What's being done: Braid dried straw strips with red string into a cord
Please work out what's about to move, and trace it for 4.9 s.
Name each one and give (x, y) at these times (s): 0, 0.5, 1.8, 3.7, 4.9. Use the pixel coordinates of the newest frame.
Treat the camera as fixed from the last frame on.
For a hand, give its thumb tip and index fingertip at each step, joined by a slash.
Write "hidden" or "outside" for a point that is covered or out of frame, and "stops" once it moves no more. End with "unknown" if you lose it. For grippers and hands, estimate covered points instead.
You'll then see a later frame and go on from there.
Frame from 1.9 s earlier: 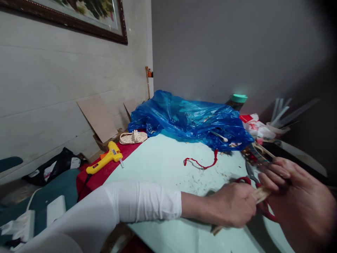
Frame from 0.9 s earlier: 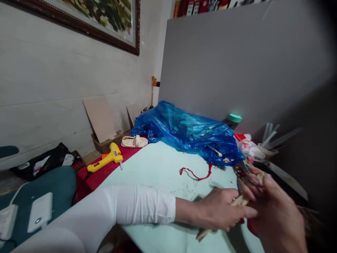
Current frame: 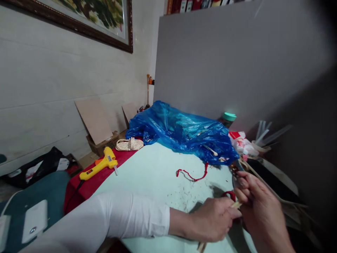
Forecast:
dried straw strips: (235, 207) (202, 240) (193, 216) (221, 205) (211, 216)
left hand: (238, 209)/(236, 221) (233, 200)/(231, 209) (218, 181)/(213, 192) (223, 204)/(216, 208) (214, 171)/(213, 173)
right hand: (243, 172)/(238, 173) (235, 168)/(233, 173) (220, 173)/(214, 175) (237, 173)/(234, 180) (209, 178)/(209, 187)

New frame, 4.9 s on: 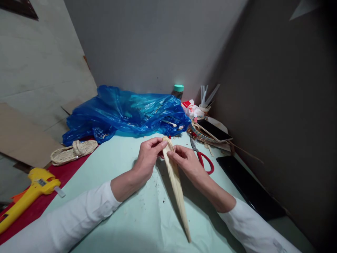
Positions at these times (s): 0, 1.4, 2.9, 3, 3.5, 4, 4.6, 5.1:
dried straw strips: (175, 183) (177, 171) (165, 166) (167, 168) (170, 143) (153, 153) (167, 174) (171, 174)
left hand: (170, 142)/(170, 145) (174, 151)/(178, 145) (171, 139)/(164, 145) (169, 138)/(163, 144) (160, 127)/(155, 133) (158, 128)/(152, 132) (180, 140)/(174, 140) (177, 146)/(173, 145)
right hand: (168, 151)/(171, 158) (172, 153)/(172, 155) (169, 149)/(171, 154) (167, 153)/(168, 153) (171, 152)/(170, 152) (188, 163)/(179, 172) (173, 147)/(173, 150) (172, 147)/(175, 152)

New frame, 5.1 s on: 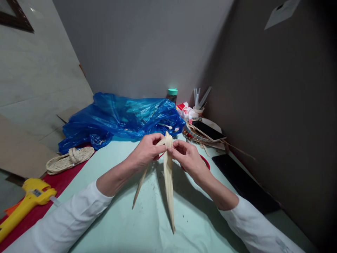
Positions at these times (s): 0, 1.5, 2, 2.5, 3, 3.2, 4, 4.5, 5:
dried straw strips: (167, 176) (165, 180) (165, 182) (163, 179) (168, 177) (168, 176) (153, 143) (168, 171) (176, 169)
left hand: (172, 147)/(168, 147) (168, 154)/(169, 154) (169, 157)/(170, 157) (172, 156)/(172, 154) (169, 141)/(164, 146) (168, 141)/(162, 145) (144, 127)/(139, 130) (167, 138)/(165, 142) (168, 142)/(169, 143)
right hand: (167, 149)/(171, 153) (168, 156)/(170, 158) (167, 159)/(171, 162) (168, 156)/(170, 156) (164, 151)/(165, 156) (165, 150)/(164, 152) (165, 158)/(161, 169) (171, 144)/(168, 143) (167, 149)/(169, 152)

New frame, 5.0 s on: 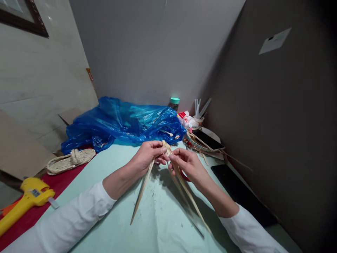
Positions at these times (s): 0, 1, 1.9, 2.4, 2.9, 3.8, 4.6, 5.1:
dried straw strips: (176, 176) (156, 183) (158, 181) (142, 168) (141, 171) (153, 188) (153, 182) (156, 180)
red string: (168, 147) (168, 147) (168, 147) (159, 162) (170, 161) (169, 148) (170, 150) (170, 152)
left hand: (170, 148)/(171, 150) (174, 154)/(177, 152) (176, 154)/(177, 161) (156, 135)/(154, 140) (163, 146)/(162, 149) (171, 155)/(177, 159) (172, 154)/(174, 161) (169, 147)/(170, 150)
right hand: (169, 155)/(170, 159) (170, 155)/(166, 150) (170, 157)/(167, 168) (167, 154)/(164, 155) (177, 163)/(175, 161) (177, 156)/(173, 160) (173, 147)/(170, 149) (174, 153)/(171, 155)

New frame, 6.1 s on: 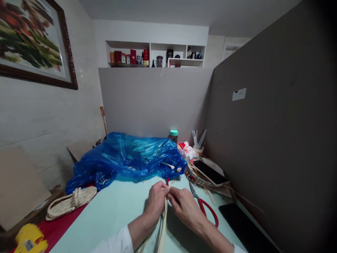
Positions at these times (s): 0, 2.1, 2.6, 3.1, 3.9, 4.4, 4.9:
dried straw strips: (164, 221) (162, 206) (161, 227) (157, 227) (166, 228) (170, 235) (172, 231)
right hand: (170, 193)/(168, 201) (164, 185)/(168, 178) (170, 194)/(167, 188) (173, 193)/(172, 189) (175, 196)/(173, 196) (169, 196)/(172, 205) (172, 200)/(173, 208)

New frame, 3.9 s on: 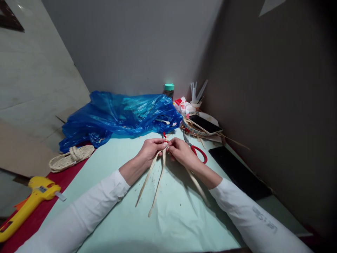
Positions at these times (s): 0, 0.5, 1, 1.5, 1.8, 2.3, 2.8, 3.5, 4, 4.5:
dried straw strips: (162, 169) (165, 172) (167, 170) (171, 175) (175, 176) (180, 170) (173, 175) (150, 171) (156, 172) (157, 181)
red string: (165, 136) (164, 140) (163, 139) (163, 140) (163, 139) (163, 139) (160, 138) (159, 138) (158, 140) (159, 143)
left hand: (169, 146)/(169, 141) (167, 154)/(167, 145) (164, 151)/(164, 154) (167, 156)/(171, 161) (167, 149)/(167, 147) (167, 147)/(166, 150) unknown
right hand: (169, 146)/(167, 146) (163, 147)/(166, 153) (167, 149)/(167, 155) stops

